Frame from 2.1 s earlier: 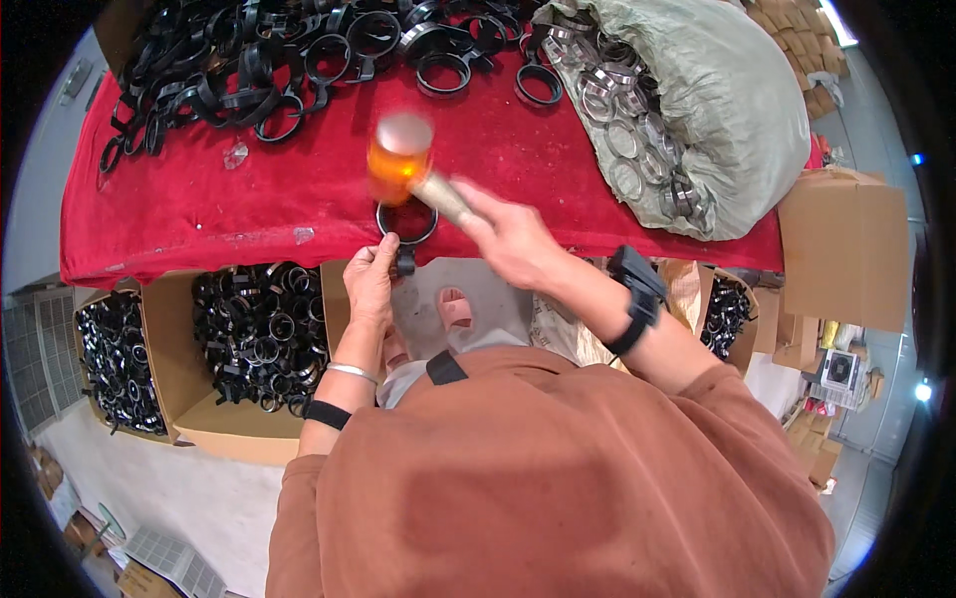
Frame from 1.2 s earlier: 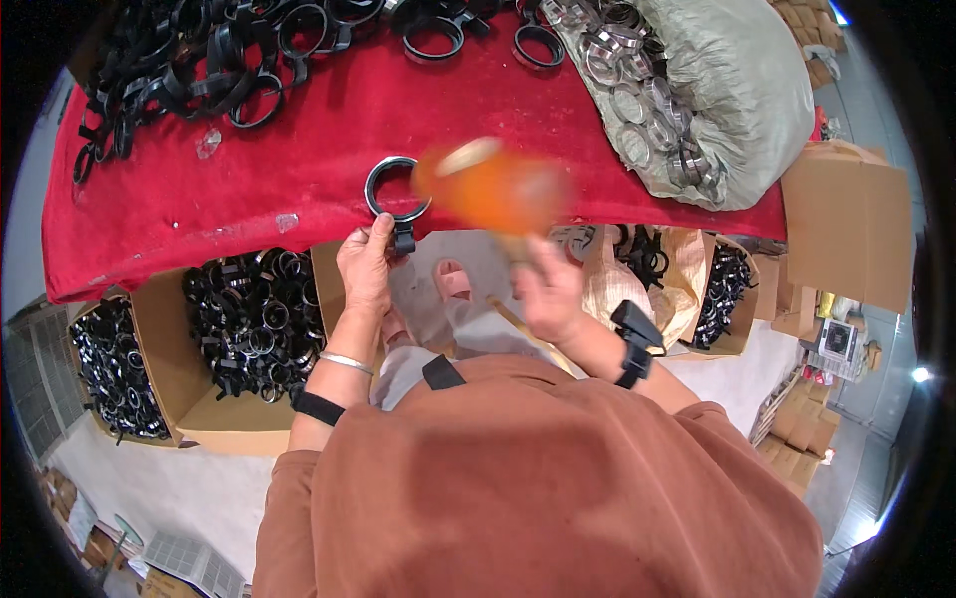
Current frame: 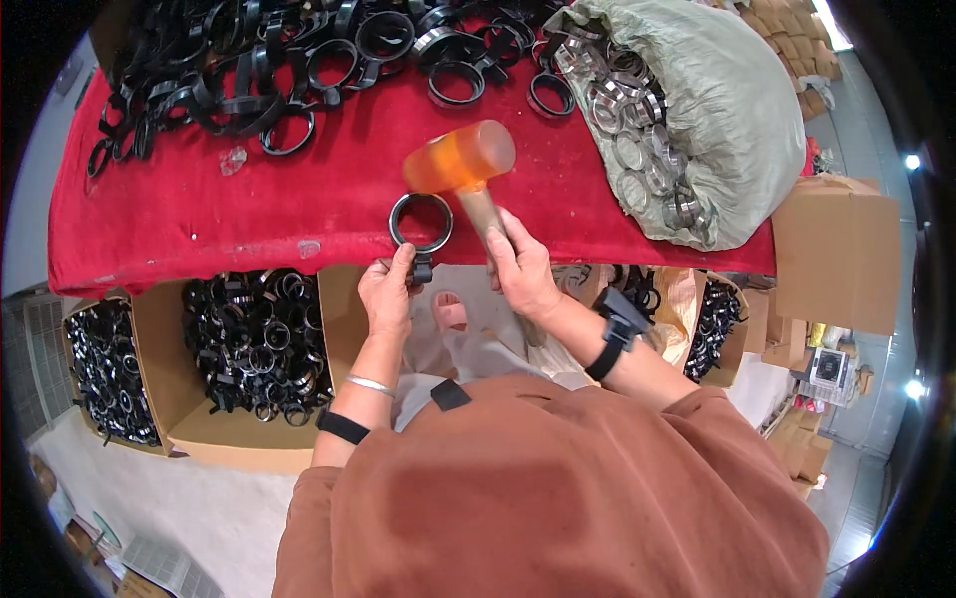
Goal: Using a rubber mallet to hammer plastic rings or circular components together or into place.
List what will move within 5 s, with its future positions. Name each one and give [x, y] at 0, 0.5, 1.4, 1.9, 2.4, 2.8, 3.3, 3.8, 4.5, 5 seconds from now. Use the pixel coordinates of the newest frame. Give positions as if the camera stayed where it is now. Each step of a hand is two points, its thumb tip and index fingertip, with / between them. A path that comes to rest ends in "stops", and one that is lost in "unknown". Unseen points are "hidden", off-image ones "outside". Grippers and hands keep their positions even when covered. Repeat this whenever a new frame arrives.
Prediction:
orange rubber mallet: [472, 187] [573, 205] [564, 211] [552, 216] [576, 243] [573, 130] [481, 97] [482, 194] [495, 273] [414, 210]
black ring with metal insert: [421, 223] [256, 342] hidden hidden hidden hidden hidden hidden hidden hidden
black ring with metal insert: [456, 82] [456, 82] [451, 114] [416, 227] [419, 222] [421, 223] [423, 219] [422, 218] [424, 213] [431, 222]
left hand: [407, 244]/[408, 268] [243, 372]/[243, 371] [398, 130]/[392, 123] [417, 275]/[408, 279] [410, 242]/[422, 268] [411, 242]/[422, 268] [412, 241]/[423, 270] [407, 235]/[427, 265] [403, 236]/[425, 257] [405, 234]/[419, 253]
right hand: [493, 234]/[493, 205] [582, 247]/[576, 226] [577, 249]/[571, 234] [552, 265]/[559, 252] [569, 302]/[576, 252] [573, 242]/[596, 164] [523, 192]/[517, 135] [514, 244]/[517, 231] [527, 319]/[523, 275] [457, 247]/[452, 205]

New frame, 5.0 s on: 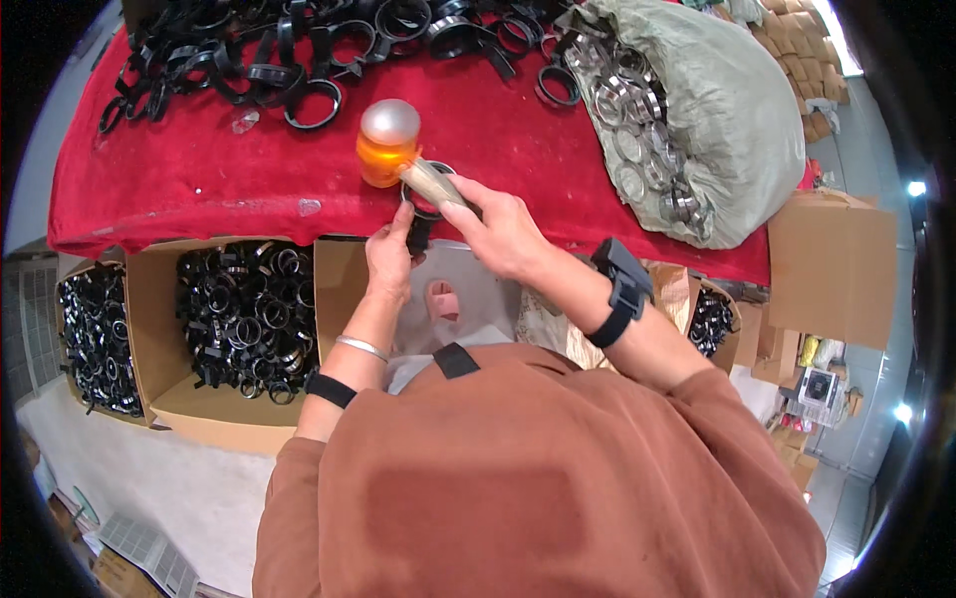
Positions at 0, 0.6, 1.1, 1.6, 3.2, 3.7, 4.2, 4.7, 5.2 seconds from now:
orange rubber mallet: [415, 170] [459, 134] [555, 175] [586, 188] [565, 193] [561, 180] [488, 126] [488, 45] [448, 100]
black ring with metal insert: [430, 191] [424, 194] [420, 197] [249, 295] hidden hidden hidden hidden hidden
black ring with metal insert: [453, 36] [453, 36] [453, 36] [453, 36] [404, 202] [409, 193] stops
left hand: [403, 199]/[416, 221] [394, 203]/[408, 222] [393, 209]/[407, 229] [224, 310]/[248, 315] [407, 247]/[392, 254] [390, 209]/[405, 232] [396, 211]/[409, 236] stops
right hand: [455, 208]/[452, 169] [483, 188]/[474, 161] [557, 233]/[551, 200] [591, 227]/[582, 214] [567, 231]/[567, 229] [566, 256]/[565, 210] [511, 218]/[514, 155] [514, 134]/[514, 78] [493, 169]/[486, 114]

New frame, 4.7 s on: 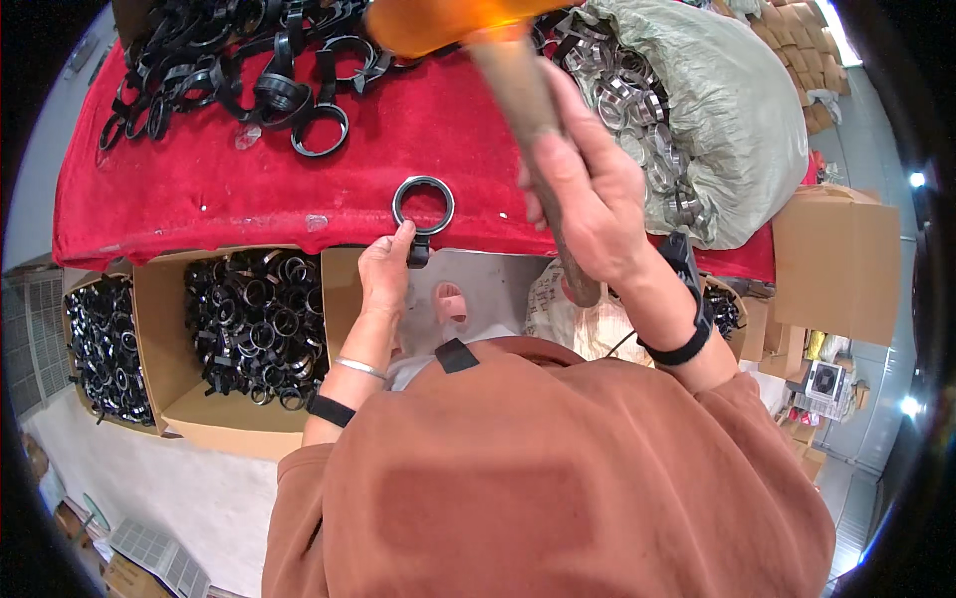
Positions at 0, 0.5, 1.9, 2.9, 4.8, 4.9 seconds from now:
orange rubber mallet: [500, 63] [460, 119] [492, 245] [430, 187] [594, 202] [593, 203]
black ring with metal insert: [567, 93] [567, 93] [567, 93] [567, 93] [597, 141] [588, 149]
left hand: [408, 222]/[420, 243] [412, 220]/[424, 243] [407, 220]/[412, 244] [418, 223]/[414, 236] [561, 135]/[550, 133] [549, 135]/[539, 137]
right hand: [528, 156]/[526, 96] [506, 189]/[498, 133] [515, 292]/[515, 256] [461, 230]/[459, 186] [599, 237]/[590, 226] [600, 237]/[590, 226]

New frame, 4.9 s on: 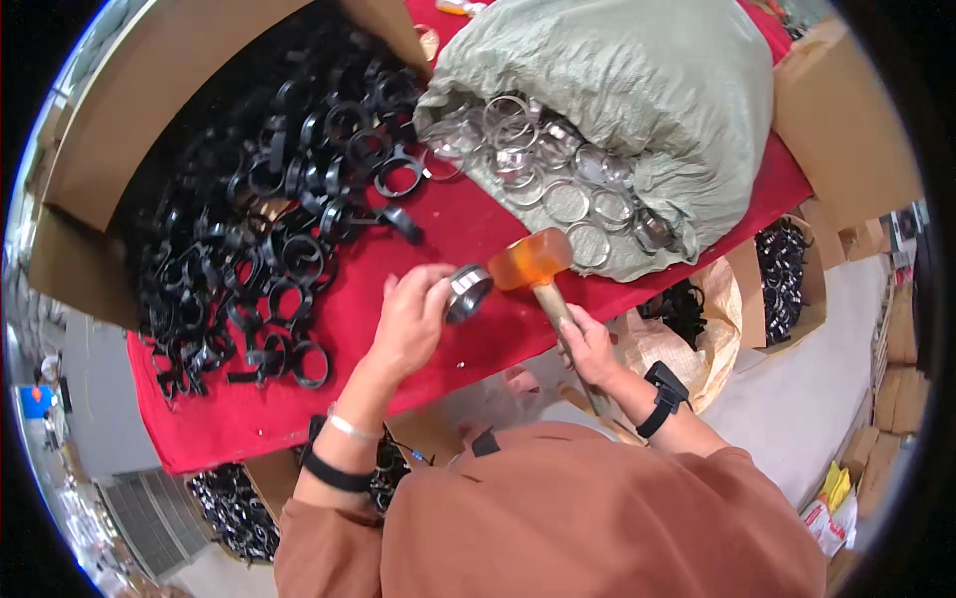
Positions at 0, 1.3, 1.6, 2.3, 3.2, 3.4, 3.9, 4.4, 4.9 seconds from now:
orange rubber mallet: [545, 289] [423, 362] [444, 385] [302, 348] [425, 375] [461, 392] [395, 399] [379, 347] [436, 381]
black ring with metal insert: [468, 293] [384, 386] stops
left hand: [443, 284]/[440, 287] [382, 398]/[408, 406] [388, 398]/[410, 403] [387, 397]/[410, 404] [394, 394]/[412, 399] [393, 393]/[413, 397] [393, 393]/[412, 398] [396, 391]/[410, 398] [392, 401]/[413, 404]
right hand: [563, 322]/[555, 309] [472, 406]/[457, 370] [493, 419]/[472, 385] [365, 394]/[335, 345] [455, 421]/[434, 383] [496, 419]/[480, 389] [438, 432]/[416, 401] [420, 382]/[413, 360] [477, 408]/[468, 386]

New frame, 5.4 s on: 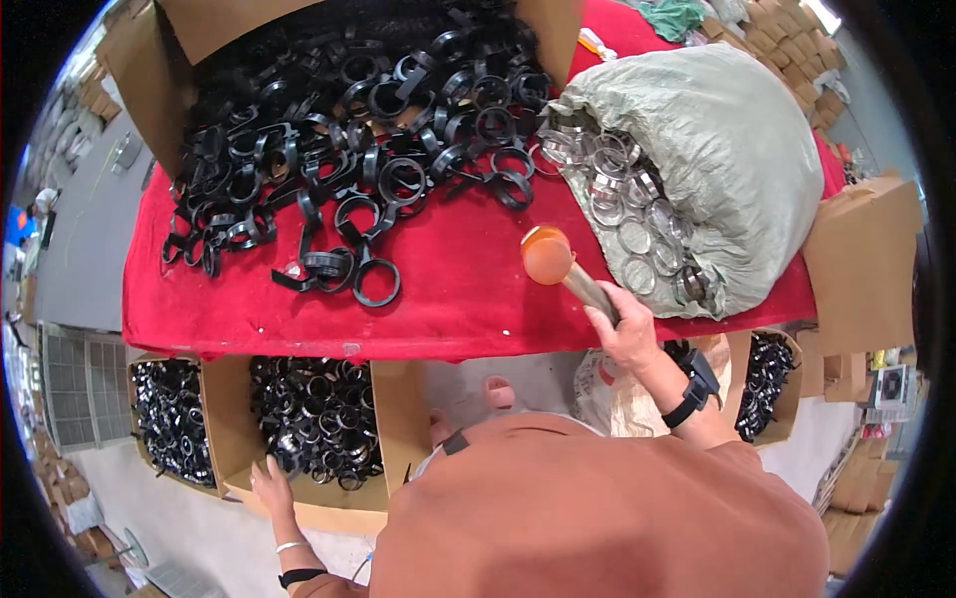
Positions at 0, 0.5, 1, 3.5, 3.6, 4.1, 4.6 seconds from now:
orange rubber mallet: [571, 277] [536, 282] [540, 284] [654, 89] [656, 89] [633, 87] [633, 87]
black plastic ring: [376, 283] [376, 283] [334, 224] hidden hidden hidden hidden
thick black plastic ring: [327, 269] [329, 263] [301, 195] hidden hidden hidden hidden
left hand: [274, 457]/[262, 461] [395, 310]/[314, 264] [344, 241]/[305, 189] unknown
right hand: [590, 311]/[598, 285] [564, 315]/[570, 290] [562, 316]/[571, 291] [685, 125]/[697, 123] [687, 131]/[696, 127] [483, 268]/[476, 250] [364, 332]/[341, 296]

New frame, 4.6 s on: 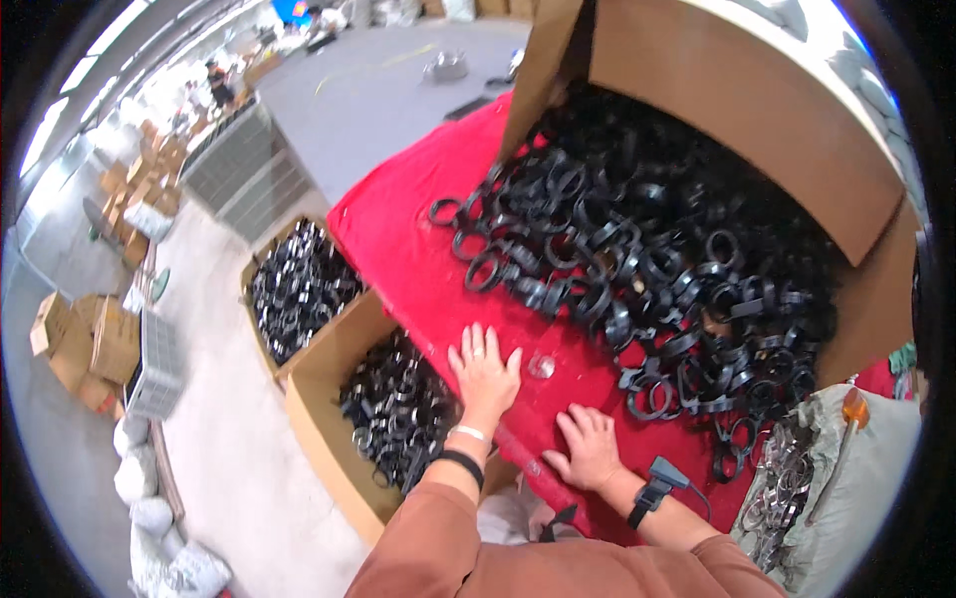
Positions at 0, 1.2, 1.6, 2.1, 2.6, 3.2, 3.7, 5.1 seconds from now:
left hand: [515, 353]/[485, 330] [524, 360]/[505, 335] [371, 512]/[368, 506] outside outside outside [145, 423]/[152, 416] [100, 229]/[103, 219]
right hand: [550, 456]/[563, 418] [545, 398]/[569, 374] [554, 386]/[577, 365] [523, 422]/[537, 394] [618, 424]/[616, 395] [603, 432]/[618, 404] [374, 542]/[387, 539] [207, 301]/[217, 301]

